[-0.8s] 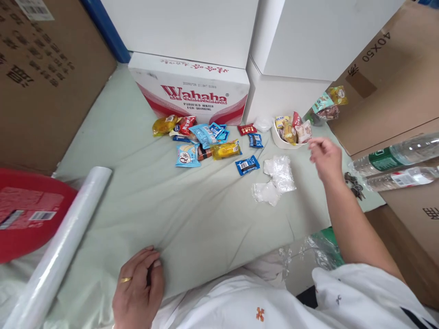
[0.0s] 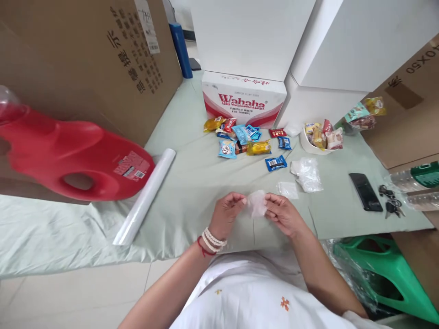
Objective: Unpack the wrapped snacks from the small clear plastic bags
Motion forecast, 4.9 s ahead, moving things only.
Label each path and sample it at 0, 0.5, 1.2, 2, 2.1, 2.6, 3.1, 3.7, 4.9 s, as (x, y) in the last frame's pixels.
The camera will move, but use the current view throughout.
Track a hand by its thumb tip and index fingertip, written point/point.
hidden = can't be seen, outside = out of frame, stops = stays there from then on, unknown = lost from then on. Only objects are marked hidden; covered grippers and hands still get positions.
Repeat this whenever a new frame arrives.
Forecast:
clear plastic wrap sheet: (257, 204) (251, 203) (244, 199) (250, 209) (247, 211) (229, 208) (237, 204) (241, 214) (246, 196)
left hand: (249, 200)/(245, 201) (242, 201)/(240, 203) (218, 199)/(215, 203) (238, 212)/(236, 210) (235, 204)/(232, 210) (215, 193)/(214, 201) (213, 195)/(211, 203) (233, 198)/(227, 212) (229, 204)/(229, 186)
right hand: (263, 201)/(262, 202) (259, 199)/(259, 199) (252, 203)/(253, 209) (282, 180)/(279, 178) (284, 169)/(280, 167) (259, 197)/(259, 201) (256, 200)/(259, 200) (248, 198)/(250, 197) (275, 149)/(276, 152)

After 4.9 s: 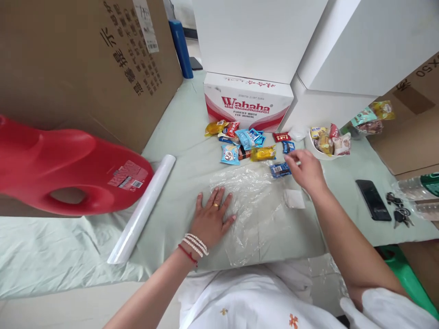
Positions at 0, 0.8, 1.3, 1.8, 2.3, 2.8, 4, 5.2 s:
clear plastic wrap sheet: (252, 208) (246, 227) (246, 227) (242, 226) (241, 193) (230, 192) (233, 202) (248, 202)
light blue snack packet: (245, 139) (237, 196) (234, 204) (234, 204) (234, 204) (233, 206) (231, 202) (240, 200)
left hand: (233, 215)/(232, 196) (220, 219)/(224, 199) (208, 236)/(215, 216) (202, 244)/(205, 244) (205, 192)/(201, 198) (218, 213)/(226, 203) (211, 196)/(206, 194) (244, 222)/(249, 215)
right hand: (282, 158)/(283, 160) (250, 197)/(235, 188) (282, 211)/(279, 199) (279, 228)/(274, 230) (271, 179)/(266, 179) (241, 201)/(233, 199) (243, 217)/(235, 221) (260, 200)/(263, 203)

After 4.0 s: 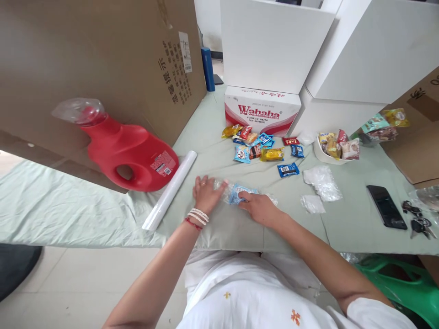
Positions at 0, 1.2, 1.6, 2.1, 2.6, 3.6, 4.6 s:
clear plastic wrap sheet: (241, 194) (255, 194) (239, 194) (252, 184) (332, 131) (329, 135) (329, 135)
light blue snack packet: (239, 195) (248, 193) (238, 194) (251, 184) (332, 132) (329, 135) (329, 135)
clear plastic wrap sheet: (313, 204) (313, 204) (313, 204) (313, 204) (313, 204) (313, 204) (270, 204)
left hand: (223, 187)/(218, 185) (250, 212)/(255, 207) (232, 204)/(235, 195) (234, 194)/(235, 198) (214, 227)/(219, 222) (215, 228)/(221, 224) (256, 197)/(252, 202)
right hand: (250, 206)/(242, 210) (265, 192)/(268, 195) (239, 185)/(238, 187) (259, 195)/(249, 185) (334, 128)/(329, 127) (335, 166)/(328, 168) (294, 194)/(293, 199)

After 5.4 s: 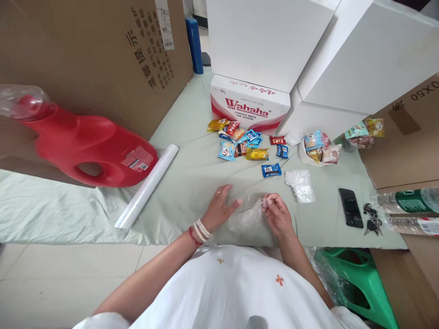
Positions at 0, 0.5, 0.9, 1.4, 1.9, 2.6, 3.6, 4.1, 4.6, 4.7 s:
clear plastic wrap sheet: (248, 217) (254, 219) (257, 215) (252, 217) (245, 198) (241, 201) (235, 213) (238, 202) (238, 197) (236, 201)
left hand: (239, 201)/(236, 194) (253, 205)/(243, 201) (247, 200)/(239, 205) (246, 206)/(239, 197) (236, 198)/(238, 224) (233, 197)/(230, 192) (218, 190)/(218, 193) (210, 189)/(208, 185) (223, 204)/(222, 186) (225, 207)/(222, 187)
right hand: (268, 200)/(268, 202) (272, 201)/(271, 204) (271, 201)/(271, 200) (256, 208)/(255, 208) (249, 206)/(252, 204) (252, 207)/(248, 208) (256, 187)/(259, 190) (262, 181)/(264, 185) (267, 172)/(268, 173) (250, 160)/(250, 160)

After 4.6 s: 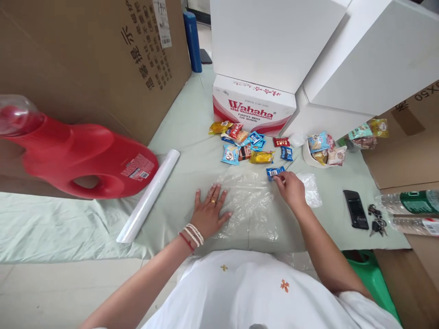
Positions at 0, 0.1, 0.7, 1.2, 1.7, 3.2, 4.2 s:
clear plastic wrap sheet: (248, 207) (248, 212) (248, 212) (248, 212) (248, 212) (238, 186) (242, 197)
light blue snack packet: (230, 154) (230, 154) (245, 169) (241, 197) (237, 195) (242, 198) (235, 198)
left hand: (230, 210)/(227, 191) (231, 213)/(228, 193) (232, 211)/(227, 192) (222, 203)/(222, 188) (216, 216)/(218, 198) (237, 203)/(245, 196) (222, 195)/(216, 196)
right hand: (274, 176)/(274, 177) (256, 165)/(256, 164) (249, 161)/(245, 159) (245, 205)/(240, 188) (241, 205)/(237, 187) (243, 178)/(243, 169) (245, 204)/(236, 205)

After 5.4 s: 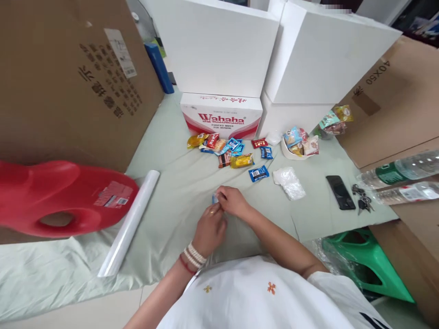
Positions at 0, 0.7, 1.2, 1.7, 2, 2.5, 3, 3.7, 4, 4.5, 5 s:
clear plastic wrap sheet: (215, 197) (282, 174) (296, 154) (308, 136) stops
light blue snack packet: (215, 197) (282, 174) (296, 153) (308, 136) stops
clear plastic wrap sheet: (274, 138) (274, 138) (274, 138) (271, 140) (270, 141) (252, 221) (239, 211) (237, 218) (230, 218) (252, 213) (240, 204)
left hand: (225, 218)/(228, 210) (186, 249)/(189, 242) (188, 248)/(191, 242) (188, 249)/(192, 242) (188, 251)/(193, 245) (239, 214)/(239, 210) (237, 212)/(238, 224) (227, 208)/(221, 219) (226, 215)/(223, 214) (221, 212)/(220, 216) (223, 210)/(221, 215)
right hand: (220, 196)/(216, 198) (293, 169)/(283, 163) unknown

